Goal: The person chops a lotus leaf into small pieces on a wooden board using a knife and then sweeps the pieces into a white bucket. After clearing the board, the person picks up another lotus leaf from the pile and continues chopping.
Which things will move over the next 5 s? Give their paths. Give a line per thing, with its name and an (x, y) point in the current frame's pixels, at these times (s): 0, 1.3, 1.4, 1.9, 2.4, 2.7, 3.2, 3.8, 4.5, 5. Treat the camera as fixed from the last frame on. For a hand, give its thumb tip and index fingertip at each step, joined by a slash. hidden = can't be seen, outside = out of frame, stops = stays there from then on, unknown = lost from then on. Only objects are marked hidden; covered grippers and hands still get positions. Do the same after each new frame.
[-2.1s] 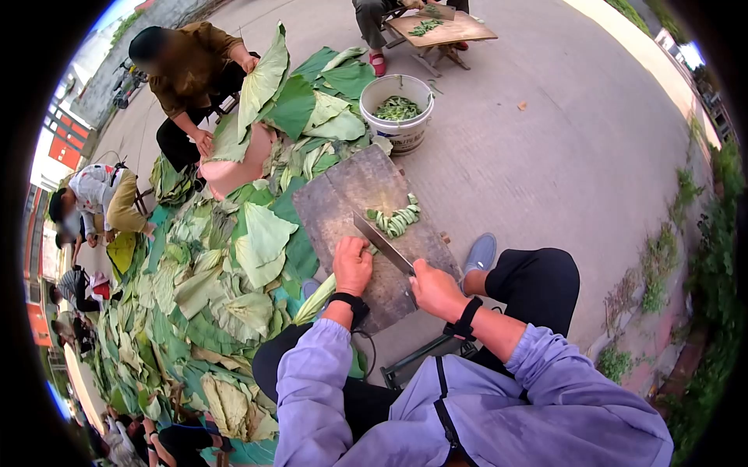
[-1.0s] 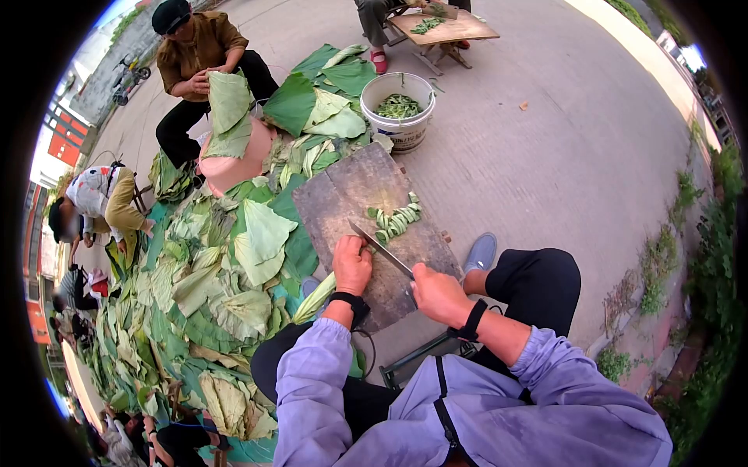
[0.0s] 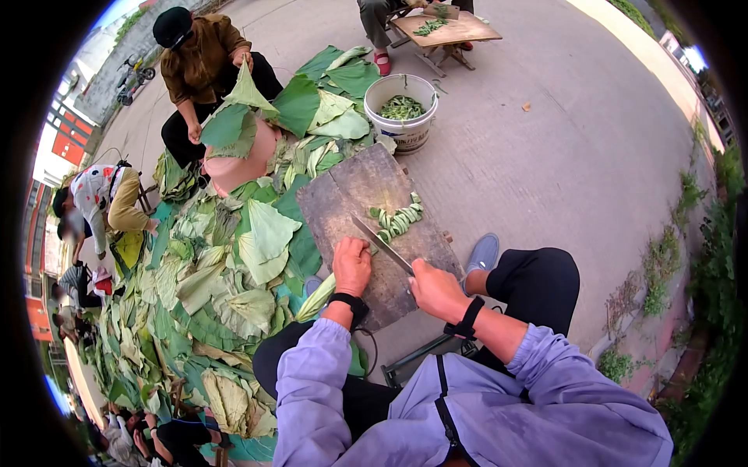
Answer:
kitchen knife: (386, 248) (373, 243) (373, 242) (382, 248) (381, 252) (381, 252) (377, 250) (368, 243) (423, 221) (383, 224)
pile of chopped lotus leaf strips: (399, 217) (399, 217) (399, 217) (399, 217) (399, 217) (399, 217) (399, 217) (399, 217) (399, 217) (375, 228)
right hand: (411, 277)/(421, 271) (402, 271)/(409, 266) (400, 270)/(409, 264) (409, 276)/(419, 269) (410, 282)/(419, 273) (409, 283)/(418, 276) (406, 279)/(414, 275) (395, 269)/(404, 263) (426, 253)/(434, 241) (398, 254)/(402, 243)

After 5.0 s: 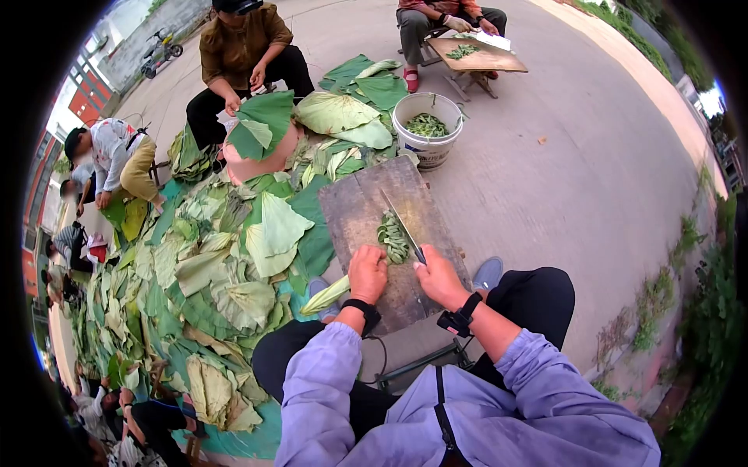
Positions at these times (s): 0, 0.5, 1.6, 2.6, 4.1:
kitchen knife: (406, 231) (407, 253) (398, 234) (415, 250) (428, 269)
rolled lotus leaf: (340, 287) (341, 288) (339, 287) (360, 284) (359, 286)
pile of chopped lotus leaf strips: (393, 236) (395, 231) (394, 218) (397, 221) (394, 216)
left hand: (384, 259)/(382, 253) (382, 260)/(380, 254) (383, 259)/(380, 254) (407, 263)/(406, 257) (404, 259)/(404, 253)
right hand: (416, 262)/(421, 251) (438, 277)/(441, 269) (431, 256)/(435, 247) (447, 272)/(453, 264) (453, 305)/(458, 295)

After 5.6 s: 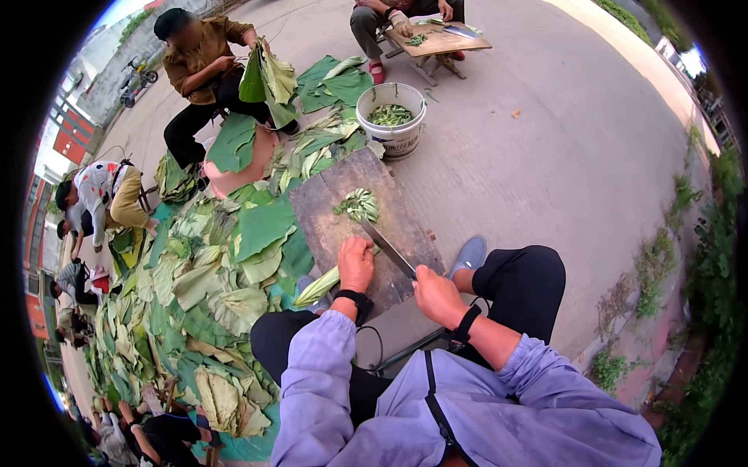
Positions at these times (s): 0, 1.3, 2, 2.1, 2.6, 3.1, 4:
right hand: (415, 281)/(422, 276) (422, 290)/(423, 278) (415, 285)/(417, 273) (414, 285)/(416, 272) (413, 278)/(422, 275) (413, 284)/(421, 277) (402, 273)/(410, 268)

